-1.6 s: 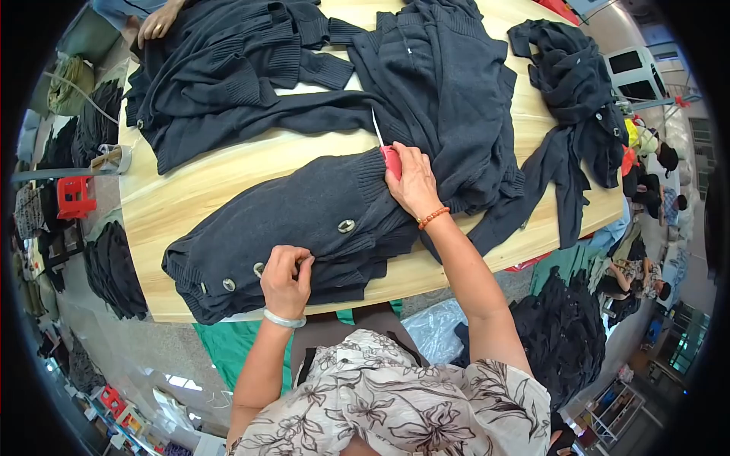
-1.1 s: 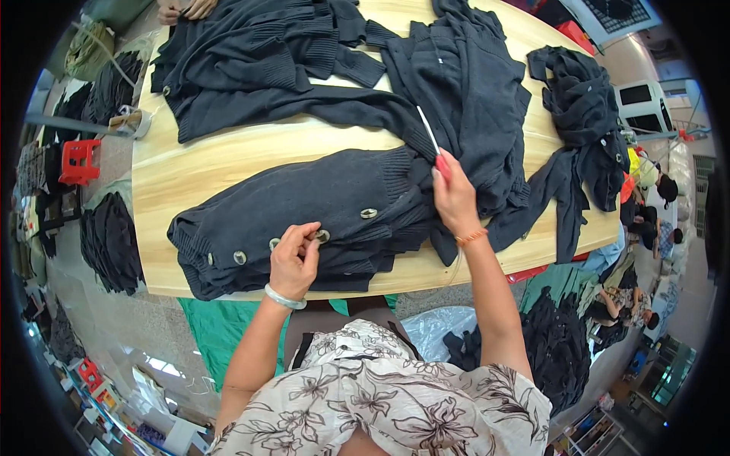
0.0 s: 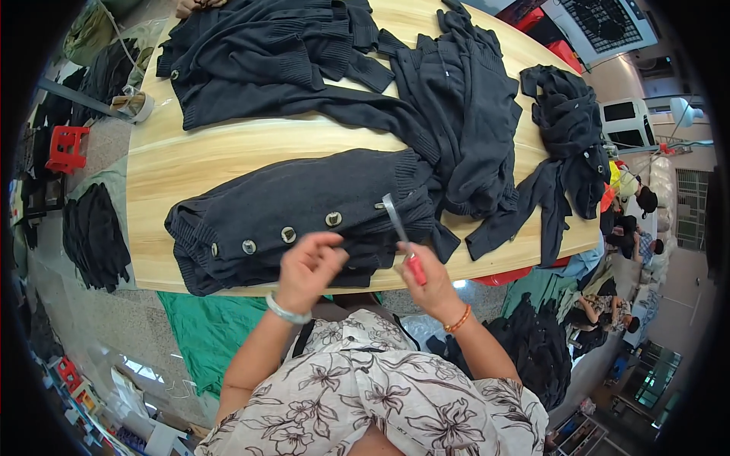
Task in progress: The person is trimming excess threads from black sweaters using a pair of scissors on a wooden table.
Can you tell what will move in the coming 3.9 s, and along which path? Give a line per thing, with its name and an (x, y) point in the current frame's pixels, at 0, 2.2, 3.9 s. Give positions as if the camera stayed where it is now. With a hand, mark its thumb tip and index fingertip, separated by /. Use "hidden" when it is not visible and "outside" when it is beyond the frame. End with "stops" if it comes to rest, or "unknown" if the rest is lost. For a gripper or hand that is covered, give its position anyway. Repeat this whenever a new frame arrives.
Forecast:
red air blow gun: (415, 268) (445, 266) (457, 286)
left hand: (342, 255)/(339, 239) (359, 209)/(359, 201) (404, 227)/(409, 227)
right hand: (399, 268)/(405, 245) (440, 273)/(438, 256) (452, 295)/(456, 289)

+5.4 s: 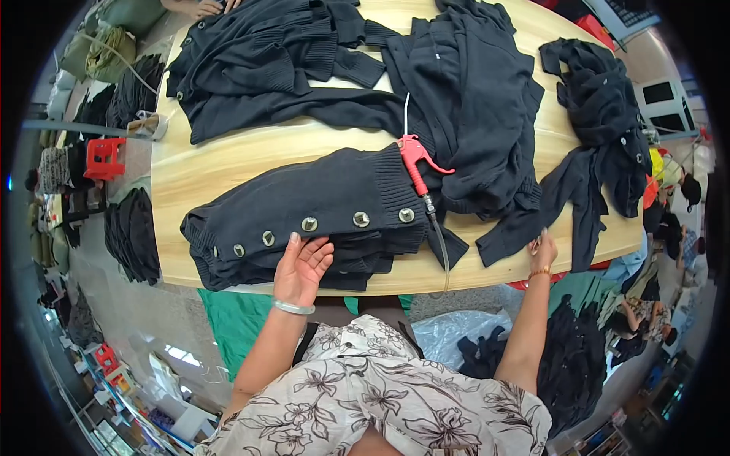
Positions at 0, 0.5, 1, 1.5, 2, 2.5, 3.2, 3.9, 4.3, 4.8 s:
small black thread snips: (535, 244) (465, 240) (312, 219) (317, 217) (328, 211) (323, 217) (328, 216) (330, 216) (330, 219) (337, 216)
left hand: (293, 235)/(311, 234) (306, 231)/(318, 233) (305, 229)/(319, 232) (307, 227)/(320, 230) (306, 227)/(319, 230) (309, 226)/(321, 229) (309, 224)/(322, 228) (313, 222)/(323, 225) stops
right hand: (544, 228)/(541, 232) (483, 251)/(481, 236) (333, 236)/(342, 217) (334, 233)/(347, 221) (341, 226)/(352, 219) (336, 231)/(351, 223) (339, 230)/(353, 223) (339, 226)/(353, 223) stops

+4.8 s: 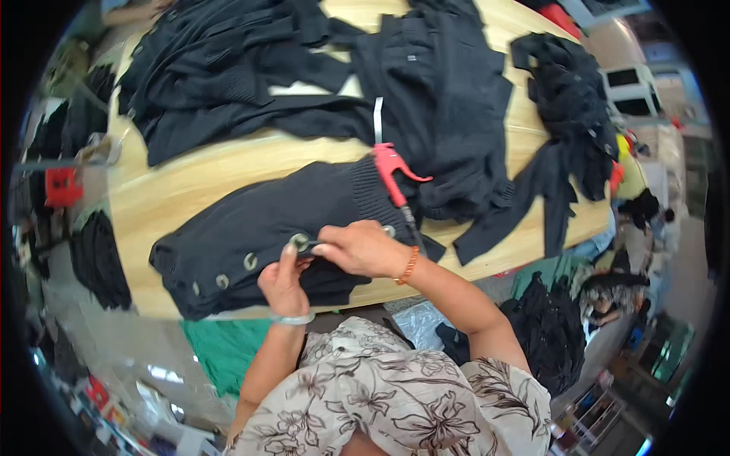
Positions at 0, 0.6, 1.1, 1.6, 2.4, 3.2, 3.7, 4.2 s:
red air blow gun: (389, 165) (389, 165) (389, 165) (389, 165) (371, 238) (289, 122) (298, 184) (297, 268)
small black thread snips: (311, 244) (519, 234) (507, 236) stops
black buttoned cardigan: (279, 222) (286, 217) (265, 231) (263, 230) (259, 241) (263, 236) (268, 231) (218, 239)
left hand: (286, 247)/(298, 249) (281, 243)/(286, 242) (214, 306)/(195, 294) (189, 287)/(191, 272) (189, 282)/(182, 275) (160, 295)/(159, 284) (199, 234)/(199, 226) (144, 243)/(140, 235)
right hand: (317, 251)/(331, 245) (511, 232)/(523, 229) (438, 241)/(438, 227) (415, 206)/(415, 187) (363, 261)/(368, 267) (300, 164)/(306, 145) (317, 223)/(313, 201) (316, 297)/(318, 273)

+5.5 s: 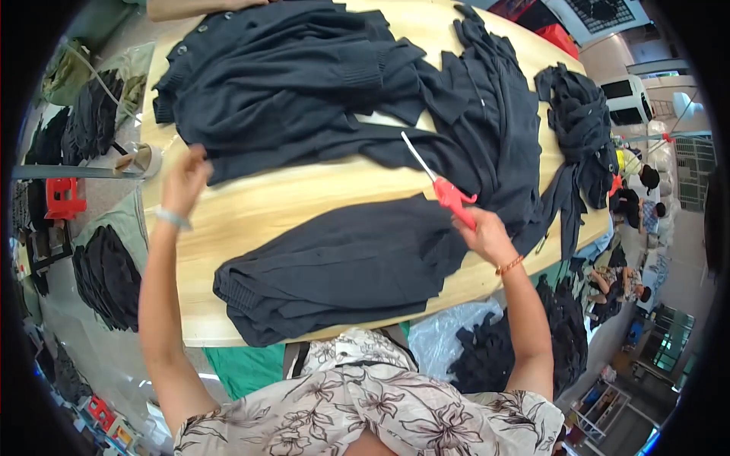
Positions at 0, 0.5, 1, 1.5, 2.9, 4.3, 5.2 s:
red air blow gun: (453, 199) (394, 214) (503, 191) (444, 285) (405, 313) (467, 307) (481, 314)
black buttoned cardigan: (342, 262) (328, 269) (356, 277) (340, 265) (349, 266) (386, 261) (347, 252)
left hand: (207, 167)/(202, 152) (235, 283)/(230, 266) (252, 298)/(250, 290) (273, 294)/(263, 284) (325, 289)/(316, 282) (390, 266)/(393, 250) (431, 269)/(435, 264)
right hand: (456, 223)/(458, 219) (401, 245)/(407, 227) (504, 211)/(507, 199) (454, 291)/(451, 276) (410, 318)/(404, 304) (461, 312)/(462, 300) (476, 320)/(478, 310)

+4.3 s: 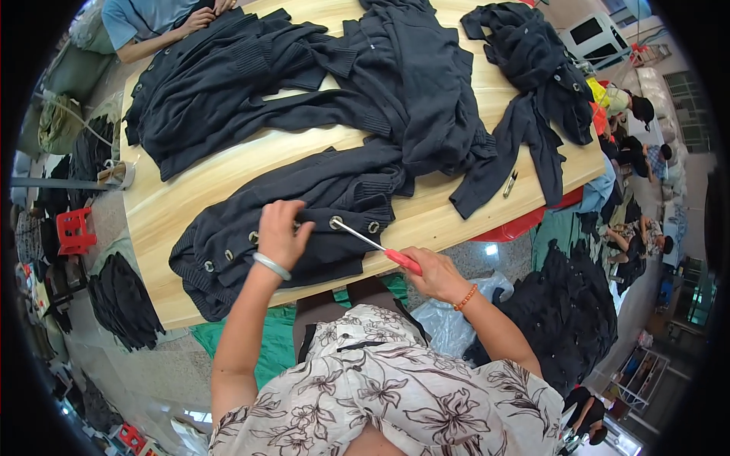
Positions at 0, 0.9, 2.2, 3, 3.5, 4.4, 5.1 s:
red air blow gun: (403, 261) (438, 274) (292, 130) (408, 183) (400, 160) (249, 254) (283, 250)
black buttoned cardigan: (299, 217) (280, 220) (239, 227) (249, 230) (257, 216) (260, 217) (262, 223)
left hand: (309, 223)/(303, 205) (374, 230)/(376, 224) (205, 287)/(203, 281) (162, 280)/(165, 277) (321, 228)/(310, 194) (352, 218)/(351, 181) (198, 254)/(166, 249)
right hand: (402, 270)/(403, 256) (438, 284)/(440, 273) (287, 187)/(291, 150) (398, 207)/(396, 187) (416, 170)/(408, 141) (277, 246)/(274, 238) (295, 257)/(280, 242)

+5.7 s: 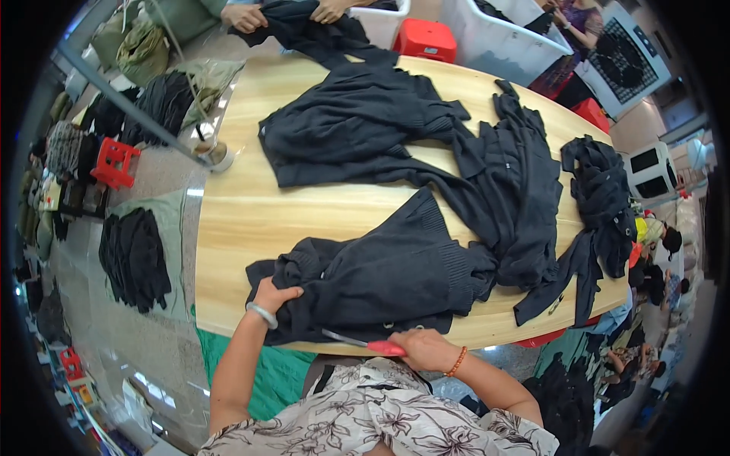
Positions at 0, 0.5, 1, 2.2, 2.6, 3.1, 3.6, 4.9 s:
red air blow gun: (386, 348) hidden hidden (481, 268) (481, 281) (371, 323) (396, 314) (423, 319)
black buttoned cardigan: (376, 274) (355, 289) (403, 136) (364, 130) stops
black buttoned cardigan: hidden hidden (365, 278) (366, 293) (365, 294) (354, 291) (345, 290) (406, 292)
left hand: (302, 290)/(299, 278) (284, 324)/(297, 232) (260, 112)/(275, 95) (264, 281)/(272, 257) (302, 301)/(303, 283) (302, 296)/(302, 289) (337, 289)/(333, 278) (373, 265)/(370, 253)
right hand: (401, 355)/(396, 344) (373, 309)/(364, 287) (509, 137)/(512, 110) (480, 280)/(479, 268) (489, 290)/(495, 282) (382, 331)/(384, 320) (399, 324)/(401, 311) (424, 327)/(427, 318)

